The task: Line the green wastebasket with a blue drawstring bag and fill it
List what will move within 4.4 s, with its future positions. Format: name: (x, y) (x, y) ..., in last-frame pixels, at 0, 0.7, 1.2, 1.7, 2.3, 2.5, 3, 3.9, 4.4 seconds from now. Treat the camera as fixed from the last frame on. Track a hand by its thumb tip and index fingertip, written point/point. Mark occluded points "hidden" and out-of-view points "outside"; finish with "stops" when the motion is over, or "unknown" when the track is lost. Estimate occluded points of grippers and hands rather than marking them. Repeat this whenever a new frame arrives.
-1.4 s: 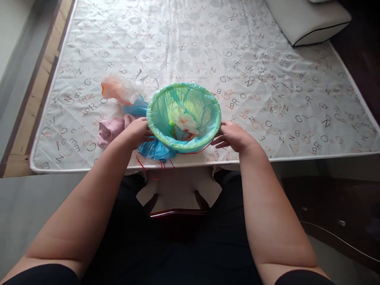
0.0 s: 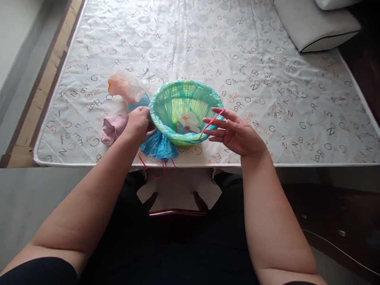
green mesh wastebasket: (186, 115) (206, 125) (207, 123) (202, 122) (206, 132) (210, 137) (202, 136) (197, 116) (197, 116)
filled blue drawstring bag: (186, 113) (204, 121) (197, 125) (195, 126) (199, 125) (203, 125) (194, 122) (197, 113) (190, 122)
left hand: (153, 111)/(151, 111) (170, 119)/(170, 121) (166, 112)/(165, 112) (168, 116)/(164, 114) (167, 108)/(169, 106) (173, 116)/(177, 113) (142, 88)/(151, 96) (108, 80)/(122, 74) (176, 105)/(177, 110)
right hand: (220, 119)/(213, 111) (205, 119)/(197, 132) (230, 104)/(217, 109) (235, 102)/(228, 110) (195, 122)/(194, 132) (182, 134)/(185, 142) (169, 145)/(180, 153) (278, 101)/(251, 95) (213, 108)/(206, 101)

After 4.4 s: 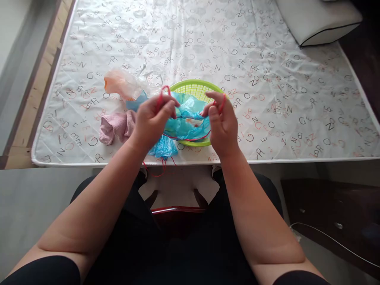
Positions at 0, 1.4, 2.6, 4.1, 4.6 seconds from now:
left hand: (175, 102)/(175, 107) (157, 80)/(163, 97) (193, 103)/(189, 123) (111, 46)/(148, 103) (71, 29)/(124, 87)
right hand: (212, 104)/(204, 97) (200, 119)/(198, 98) (202, 104)/(199, 88) (177, 129)/(172, 121) (190, 126)/(197, 105)

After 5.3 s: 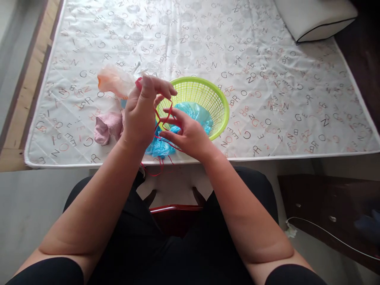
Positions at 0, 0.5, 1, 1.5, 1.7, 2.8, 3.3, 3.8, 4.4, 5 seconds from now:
filled blue drawstring bag: (193, 118) (184, 123) (190, 130) (185, 117) (191, 122) (187, 118) (194, 124) (190, 124) (194, 126) (189, 130)
left hand: (136, 63)/(165, 100) (168, 81)/(178, 95) (201, 116)/(184, 129) (199, 147)/(192, 144) (197, 135)/(201, 129) (209, 139)/(203, 144) (196, 104)/(195, 116) (186, 99)/(185, 110) (203, 127)/(200, 132) (185, 101)/(177, 112)
right hand: (156, 132)/(159, 111) (172, 112)/(175, 111) (183, 111)/(179, 102) (188, 115)/(192, 118) (219, 88)/(213, 96) (221, 87)/(208, 80) (204, 104)/(206, 86) (193, 113)/(194, 116) (211, 97)/(201, 101) (181, 120)/(180, 122)

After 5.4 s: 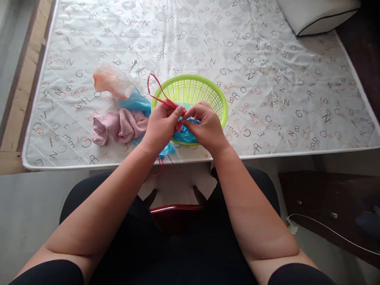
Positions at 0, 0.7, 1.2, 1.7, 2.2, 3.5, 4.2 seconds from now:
filled blue drawstring bag: (187, 130) (188, 135) (188, 135) (189, 135) (189, 135) (186, 115) (185, 115)
left hand: (189, 102)/(181, 113) (192, 114)/(189, 117) (196, 112)/(188, 116) (192, 107)/(185, 113) (192, 114)/(187, 117) (159, 91)/(154, 102) (153, 83)/(153, 96)
right hand: (175, 117)/(184, 119) (180, 109)/(182, 117) (183, 112)/(188, 122) (183, 112)/(190, 119) (181, 110)/(185, 118) (251, 85)/(249, 89) (198, 111)/(203, 109)

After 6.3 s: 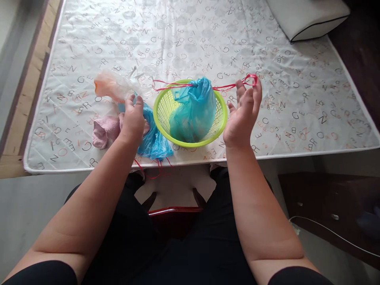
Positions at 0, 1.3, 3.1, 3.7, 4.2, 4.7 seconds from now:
green mesh wastebasket: (190, 113) (188, 115) (219, 120) stops
filled blue drawstring bag: (194, 111) (192, 115) (141, 77) (176, 101) stops
empty blue drawstring bag: (152, 138) (152, 138) (152, 138) (152, 138) (158, 135) (159, 129)
left hand: (140, 92)/(140, 91) (170, 118)/(157, 98) (149, 99)/(146, 103) (172, 126)/(170, 124) (158, 148)/(159, 134) (149, 114)/(152, 111)
right hand: (249, 91)/(251, 69) (208, 110)/(219, 93) (183, 131)/(174, 118) (191, 127)/(185, 126) (188, 125)/(183, 127) (176, 131)/(176, 119)

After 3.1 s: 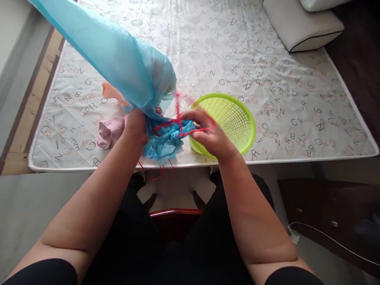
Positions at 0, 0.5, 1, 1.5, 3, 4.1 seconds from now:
filled blue drawstring bag: (151, 83) (182, 105) stops
empty blue drawstring bag: (159, 145) (159, 145) (160, 137) (164, 132) (178, 129) (199, 128)
left hand: (156, 103)/(153, 106) (175, 129)/(173, 127) (161, 149)/(162, 136) (155, 117)/(157, 114) (150, 102)/(156, 108) (176, 111)/(178, 117)
right hand: (188, 134)/(180, 122) (195, 130)/(188, 129) (192, 128)/(187, 129) (181, 134)/(181, 122) (195, 130)/(199, 114) unknown

